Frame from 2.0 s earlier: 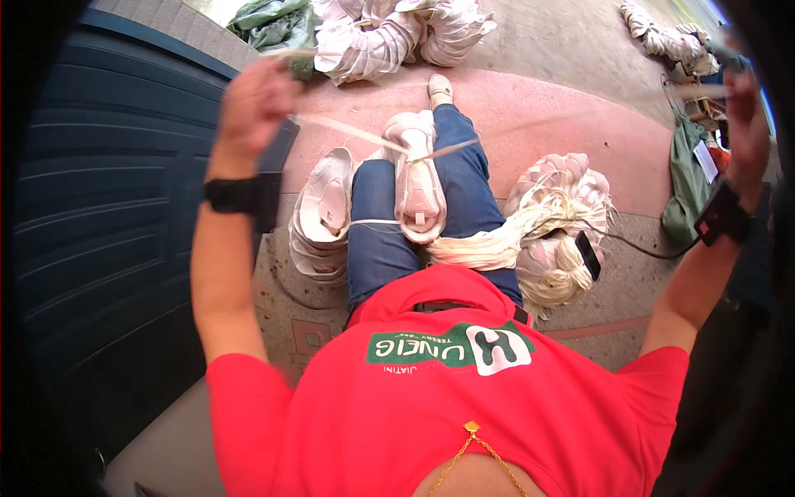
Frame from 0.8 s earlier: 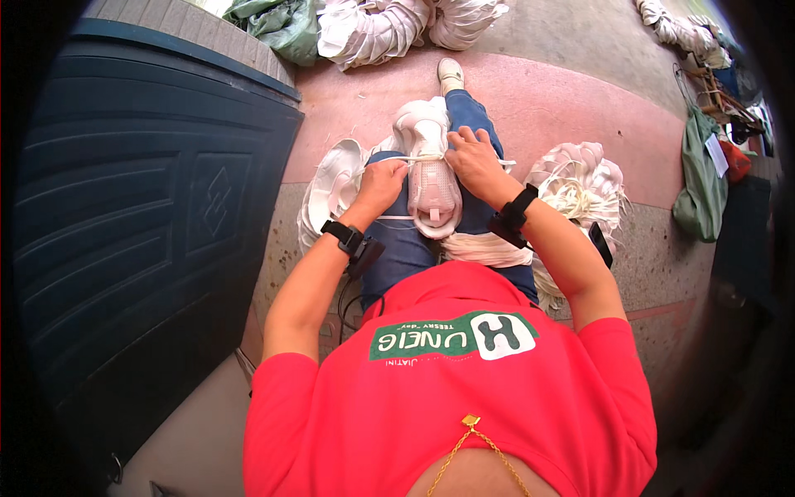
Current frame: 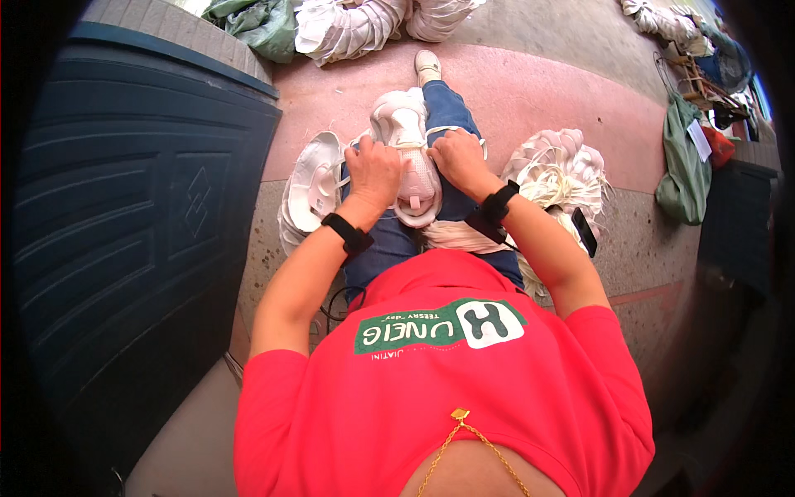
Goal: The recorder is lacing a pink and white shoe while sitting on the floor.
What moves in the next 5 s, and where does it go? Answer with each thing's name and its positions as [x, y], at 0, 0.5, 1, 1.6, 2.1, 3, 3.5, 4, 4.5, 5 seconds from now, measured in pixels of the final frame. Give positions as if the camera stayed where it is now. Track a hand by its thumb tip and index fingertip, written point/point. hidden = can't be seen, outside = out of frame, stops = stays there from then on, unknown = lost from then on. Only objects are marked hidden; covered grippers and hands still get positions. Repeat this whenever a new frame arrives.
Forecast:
white shoelace: [412, 145] [406, 147] [422, 144] [417, 137] [428, 152] [393, 146] [400, 156] [407, 150] stops
left hand: [399, 161]/[389, 157] [388, 163]/[387, 162] [422, 117]/[423, 105] [431, 113]/[427, 100] [400, 126]/[403, 113] [381, 141]/[384, 138] [376, 144]/[381, 139] [287, 83]/[289, 97] [286, 143]/[284, 149] [379, 171]/[380, 175]
right hand: [429, 154]/[439, 151] [434, 158]/[436, 155] [429, 160]/[426, 155] [424, 158]/[421, 152] unknown

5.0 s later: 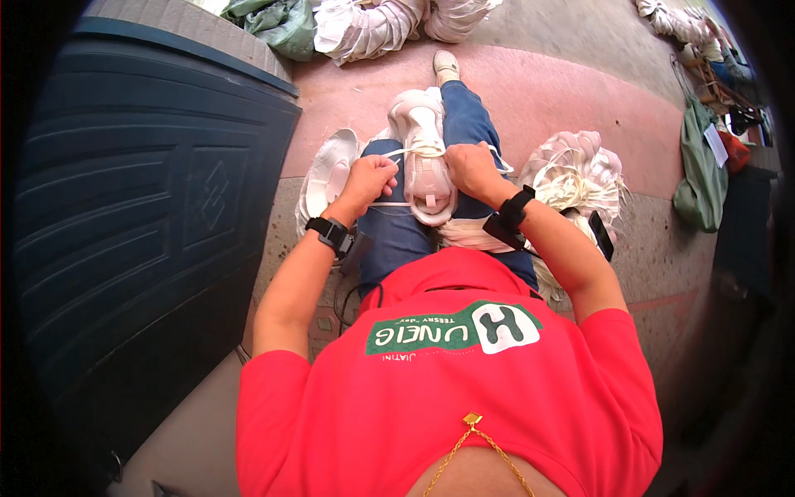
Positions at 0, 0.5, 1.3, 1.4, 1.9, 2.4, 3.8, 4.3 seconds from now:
left hand: [397, 166]/[398, 171] [413, 154]/[408, 158] [398, 173]/[395, 169] [397, 172]/[397, 168] [431, 158]/[427, 156] [437, 128]/[431, 116] [404, 140]/[405, 152] [393, 133]/[399, 147]
right hand: [456, 160]/[456, 162] [463, 157]/[463, 154] [444, 173]/[448, 168] [449, 172]/[451, 168] [452, 166]/[454, 161] [450, 167]/[448, 165] [428, 163]/[416, 162] [440, 175]/[440, 177]

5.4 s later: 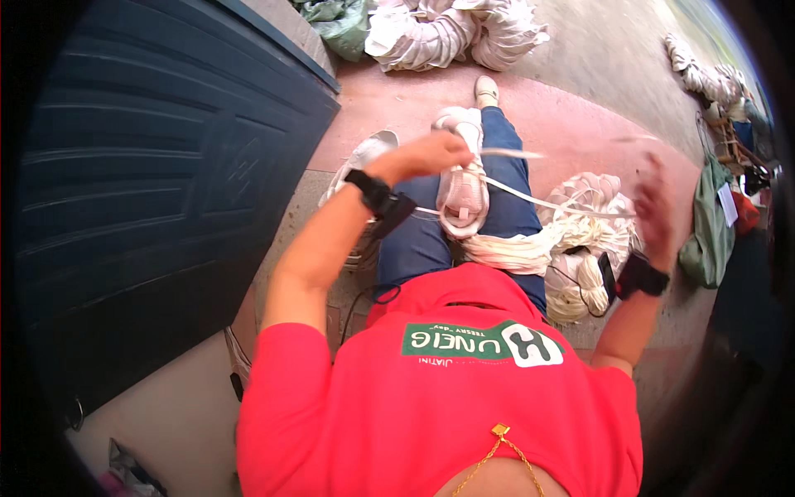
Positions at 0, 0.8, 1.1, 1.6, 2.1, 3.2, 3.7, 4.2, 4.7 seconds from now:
left hand: [467, 158]/[462, 167] [442, 162]/[437, 175] [462, 193]/[458, 189] [458, 181]/[457, 181] [458, 178]/[458, 172] [441, 162]/[439, 165] [445, 174]/[447, 184] [452, 175]/[447, 179] [460, 170]/[453, 174]
right hand: [655, 171]/[645, 155] [475, 181]/[479, 184] [478, 180]/[478, 179] [476, 177]/[476, 169] [476, 175]/[475, 165] [482, 185]/[483, 168] [510, 164]/[503, 168] [513, 154]/[506, 155] [483, 159]/[476, 160]

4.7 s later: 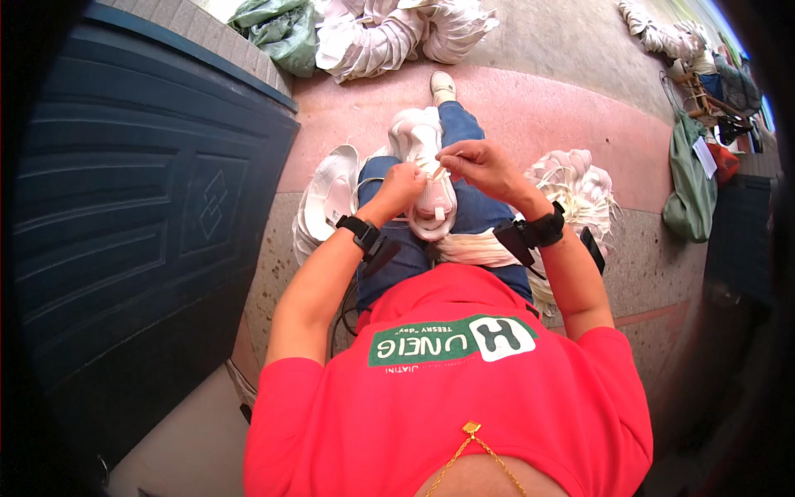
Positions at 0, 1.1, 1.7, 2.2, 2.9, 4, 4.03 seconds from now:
left hand: [424, 172]/[418, 176] [421, 177]/[418, 180] [432, 173]/[427, 177] [433, 170]/[432, 177] [430, 170]/[429, 176] [283, 142]/[291, 147] [271, 145]/[277, 151]
right hand: [442, 161]/[436, 162] [459, 157]/[452, 162] [419, 145]/[419, 144] [446, 172]/[446, 170] [444, 183]/[445, 178] [639, 214]/[639, 208] [636, 214]/[635, 210]

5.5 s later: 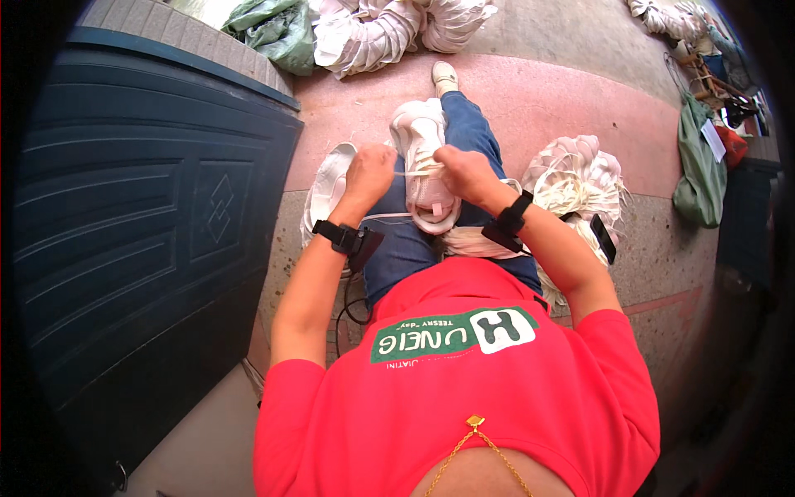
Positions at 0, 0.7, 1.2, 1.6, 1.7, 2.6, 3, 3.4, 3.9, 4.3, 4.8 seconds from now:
white shoelace: [427, 169] [444, 167] [439, 165] [429, 168] stops
left hand: [398, 155]/[392, 157] [437, 161]/[440, 155] [432, 163]/[434, 157] [247, 122]/[254, 127] [215, 131]/[224, 133] [426, 177]/[420, 166] [420, 182]/[409, 183] [357, 153]/[361, 160] [296, 144]/[303, 147] [398, 182]/[401, 186] [407, 186]/[407, 188]
right hand: [445, 171]/[442, 161] [456, 161]/[459, 140] [440, 158]/[434, 151] [446, 169]/[440, 157] [443, 167]/[436, 154] [451, 170]/[457, 170] [440, 174]/[450, 172] [504, 152]/[513, 149] [481, 176]/[487, 188] [472, 180]/[479, 182] [459, 175]/[462, 176]

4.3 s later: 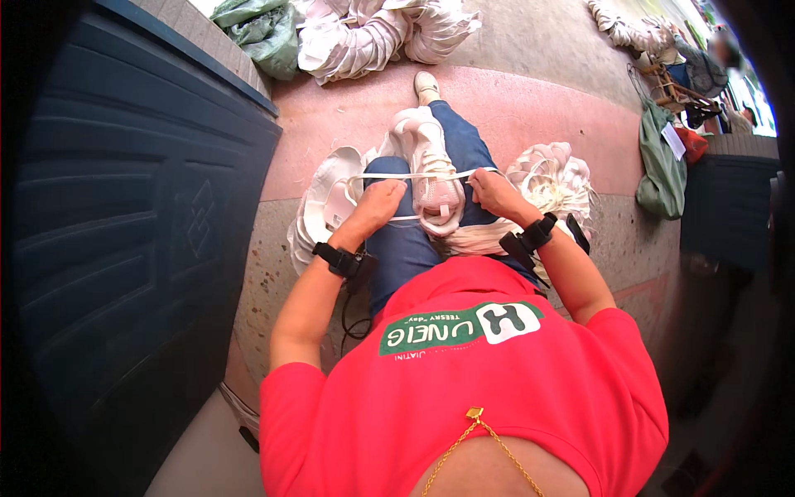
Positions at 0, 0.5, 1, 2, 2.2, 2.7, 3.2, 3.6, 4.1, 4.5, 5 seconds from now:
white shoelace: [436, 173] [432, 174] [432, 173] [432, 173] [436, 173] [463, 168] [444, 167] [470, 172] [432, 172] [420, 173] [445, 177]
pink and white shoe: [435, 175] [437, 176] [437, 176] [436, 176] [441, 175] [440, 183] [450, 180] [444, 178] [439, 176] [434, 174] [441, 178]
left hand: [403, 186]/[403, 190] [412, 190]/[409, 192] [409, 185]/[404, 184] [411, 194]/[405, 187] [416, 182]/[411, 172] [459, 158]/[464, 127] [449, 127]/[436, 114] [438, 150]/[435, 130] [414, 170]/[414, 154] [410, 173]/[407, 162] [412, 169]/[409, 162]
right hand: [471, 184]/[476, 186] [458, 179]/[460, 181] [458, 177]/[464, 177] [459, 186]/[464, 183] [461, 185]/[462, 181] [453, 186]/[451, 183] [465, 178]/[464, 174] [659, 112]/[659, 106] [443, 188]/[437, 193] [422, 188]/[417, 194] [537, 158]/[529, 171]

